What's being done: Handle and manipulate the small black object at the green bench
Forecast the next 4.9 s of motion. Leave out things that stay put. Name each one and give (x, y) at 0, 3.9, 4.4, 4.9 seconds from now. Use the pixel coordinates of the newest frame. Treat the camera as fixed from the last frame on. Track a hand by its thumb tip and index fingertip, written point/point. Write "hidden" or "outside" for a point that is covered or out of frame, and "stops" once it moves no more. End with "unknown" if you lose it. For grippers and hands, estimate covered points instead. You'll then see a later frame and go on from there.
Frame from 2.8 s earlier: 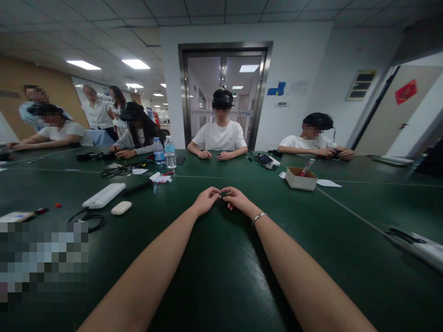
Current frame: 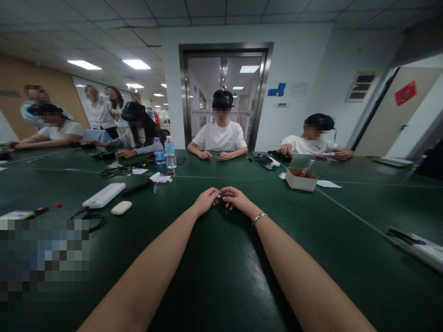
small black object with metal tip: (222, 196) (232, 190) (233, 193) (226, 196)
left hand: (218, 193)/(221, 195) (166, 206)/(164, 194) (230, 191)/(231, 187) (222, 192)/(223, 191)

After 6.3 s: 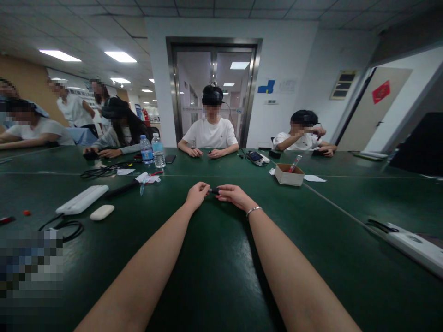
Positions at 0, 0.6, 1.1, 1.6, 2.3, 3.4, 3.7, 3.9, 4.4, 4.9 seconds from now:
left hand: (209, 186)/(209, 188) (213, 187)/(212, 186) (210, 188)/(211, 187) (212, 188)/(213, 187) (211, 189)/(214, 188) (211, 189)/(214, 188) (211, 189)/(215, 188) stops

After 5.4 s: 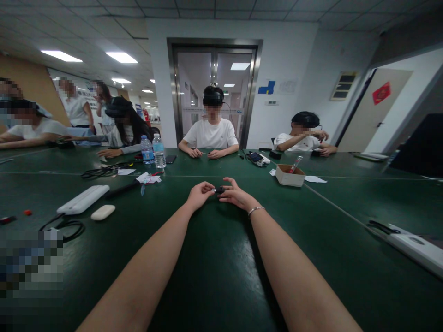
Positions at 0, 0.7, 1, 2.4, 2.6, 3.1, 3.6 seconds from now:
right hand: (220, 191)/(223, 180) (220, 190)/(223, 183) (219, 191)/(222, 183) (221, 197)/(219, 188) (220, 197)/(218, 189) (218, 198)/(217, 191) (217, 201)/(217, 192)

